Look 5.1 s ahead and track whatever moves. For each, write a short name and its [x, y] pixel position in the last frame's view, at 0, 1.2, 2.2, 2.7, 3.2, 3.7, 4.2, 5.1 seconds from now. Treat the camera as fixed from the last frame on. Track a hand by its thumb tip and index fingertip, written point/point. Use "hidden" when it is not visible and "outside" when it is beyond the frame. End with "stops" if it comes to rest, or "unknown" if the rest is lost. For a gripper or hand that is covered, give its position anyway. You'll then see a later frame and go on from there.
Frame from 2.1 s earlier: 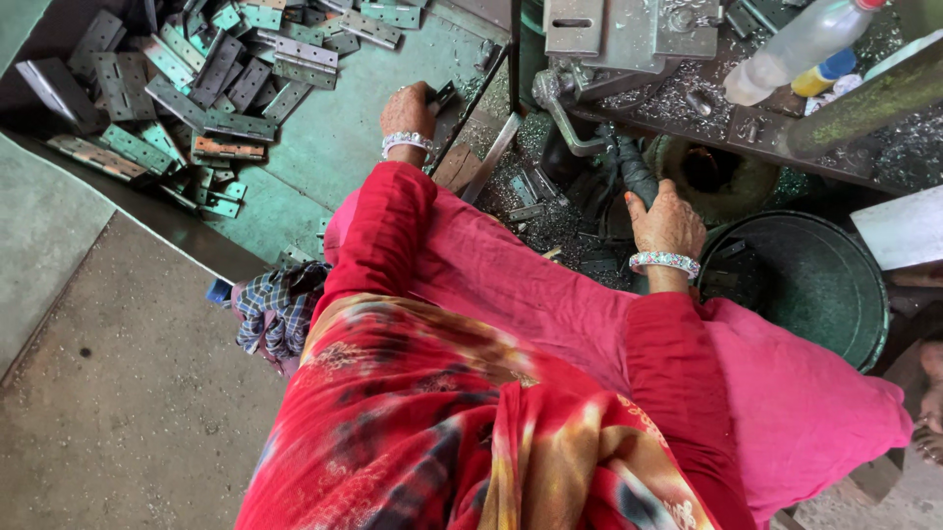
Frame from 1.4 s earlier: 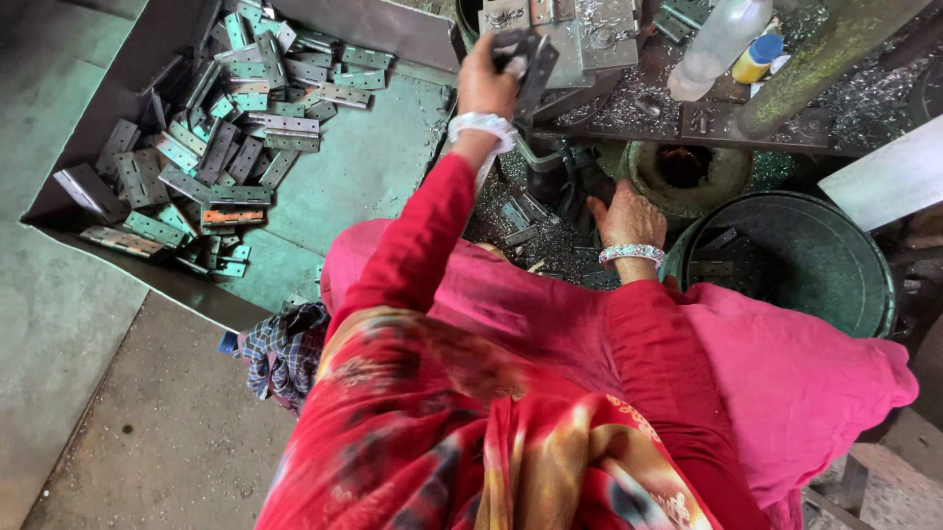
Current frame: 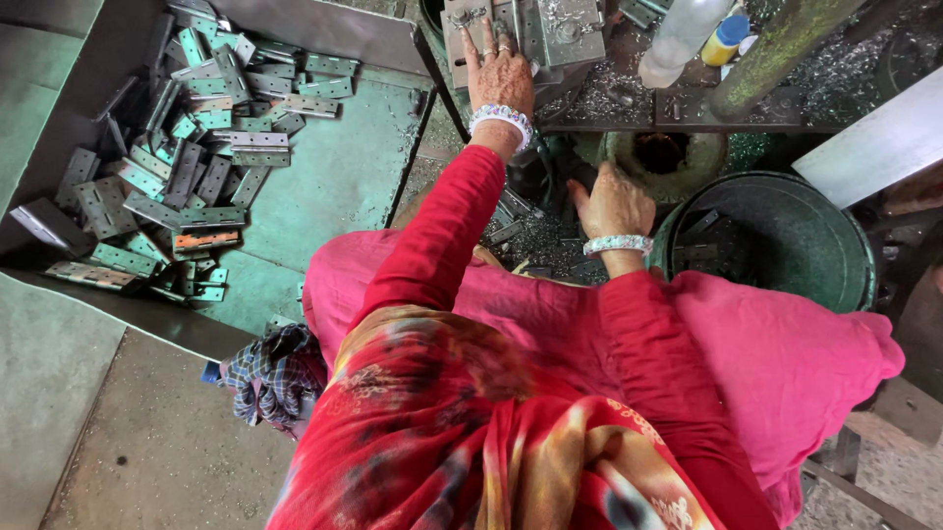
small stack of steel hinges: [504, 29] [510, 12] [512, 11] [513, 10] outside [527, 42] [533, 54] [524, 63]
left hand: [526, 63]/[513, 49] [533, 43]/[522, 28] unknown

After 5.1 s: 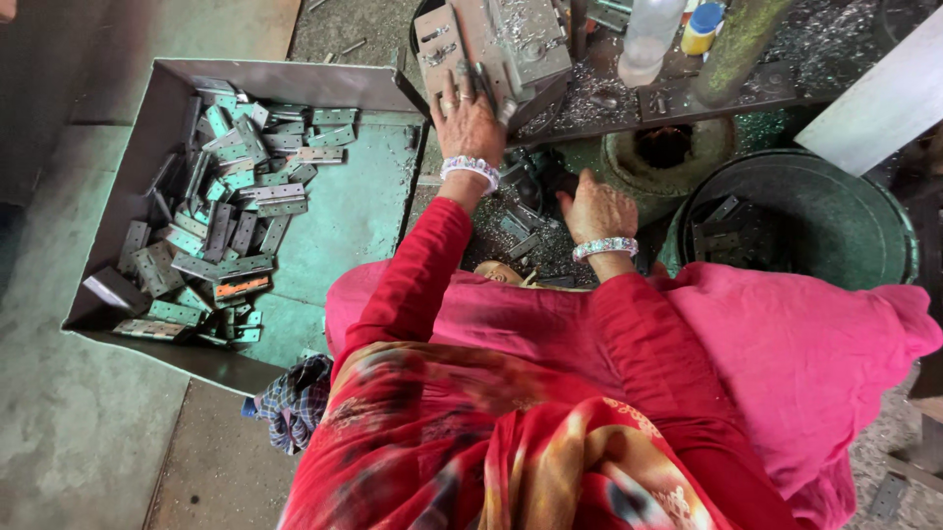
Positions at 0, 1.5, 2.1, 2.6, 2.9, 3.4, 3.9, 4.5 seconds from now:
dark wrapped machine lever handle: [557, 178] [561, 179] [556, 158] [561, 166] [561, 165] [563, 185] [561, 184] [564, 175]
small stack of steel hinges: [486, 85] [484, 44] [476, 27] [478, 41] [484, 60] [479, 62] [474, 63] [476, 46]
left hand: [512, 99]/[488, 81] [503, 65]/[487, 49] [494, 56]/[483, 29] [497, 68]/[487, 44] [501, 94]/[491, 67] [492, 89]/[483, 74] [492, 87]/[480, 62] [492, 77]/[480, 54]

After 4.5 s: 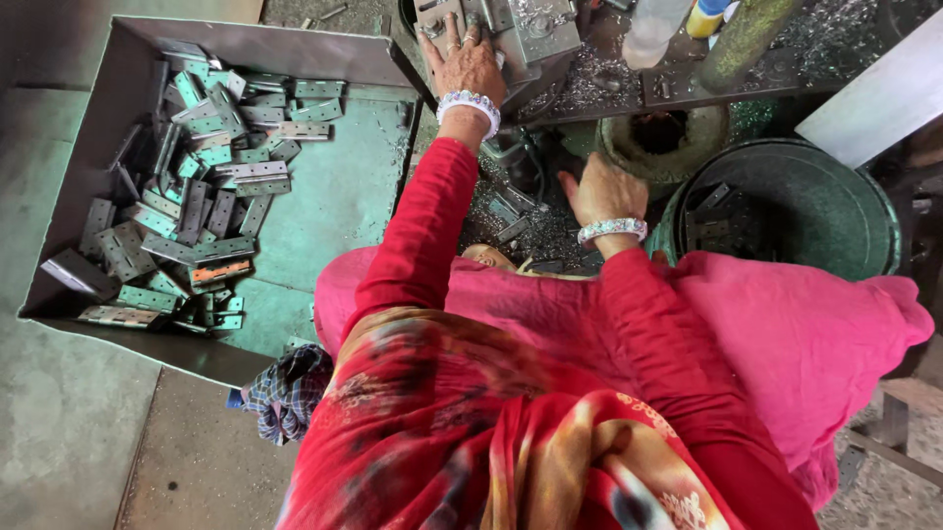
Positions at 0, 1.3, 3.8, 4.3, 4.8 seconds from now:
left hand: [494, 54]/[482, 29] [479, 29]/[479, 12] unknown

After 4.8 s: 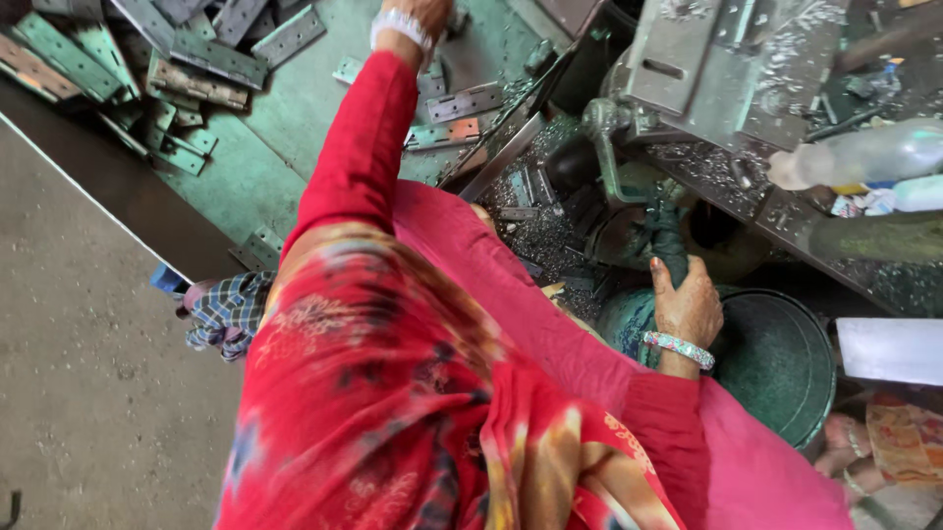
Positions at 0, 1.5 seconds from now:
dark wrapped machine lever handle: [667, 241] [699, 261]
handful of steel hinges: [449, 21] [680, 223]
left hand: [452, 28]/[445, 24] [664, 225]/[667, 204]
right hand: [654, 260]/[686, 259] [676, 264]/[731, 236]

